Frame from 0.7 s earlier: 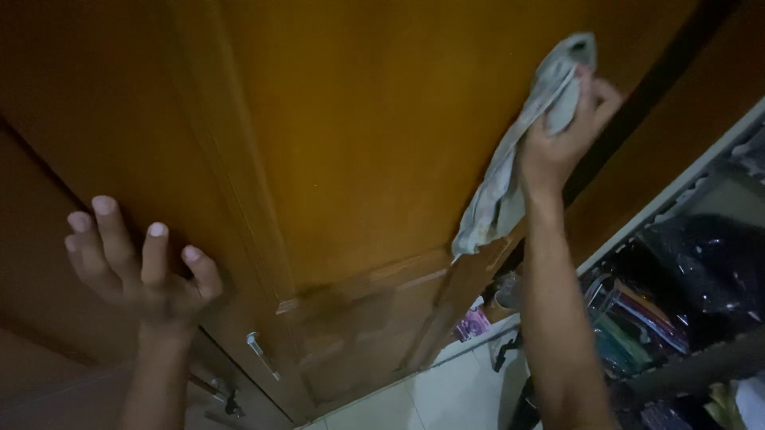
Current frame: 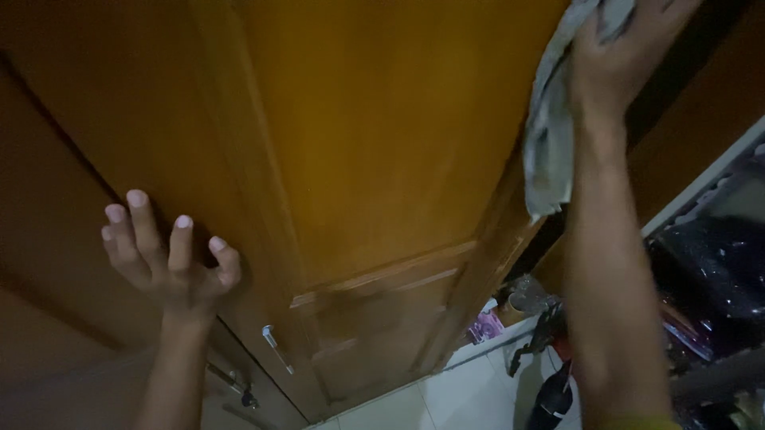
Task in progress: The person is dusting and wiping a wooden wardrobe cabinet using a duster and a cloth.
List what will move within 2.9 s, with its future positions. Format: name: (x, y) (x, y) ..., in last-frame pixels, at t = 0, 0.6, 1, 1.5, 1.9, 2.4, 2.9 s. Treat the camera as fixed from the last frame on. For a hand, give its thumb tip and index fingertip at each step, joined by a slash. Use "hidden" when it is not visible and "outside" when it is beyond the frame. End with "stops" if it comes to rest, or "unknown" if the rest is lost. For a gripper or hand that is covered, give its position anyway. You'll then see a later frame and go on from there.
light grey cloth: (555, 96) (575, 124) (577, 119) (567, 195) (578, 86) (421, 129) (366, 136)
left hand: (211, 243)/(185, 216) (211, 238)/(183, 209) (212, 237)/(183, 207) (203, 229)/(178, 207) stops
right hand: (606, 20)/outside (612, 91)/(652, 52) (609, 84)/(647, 36) (591, 172)/(613, 127) (601, 48)/outside (423, 129)/(427, 78) (382, 126)/(390, 74)

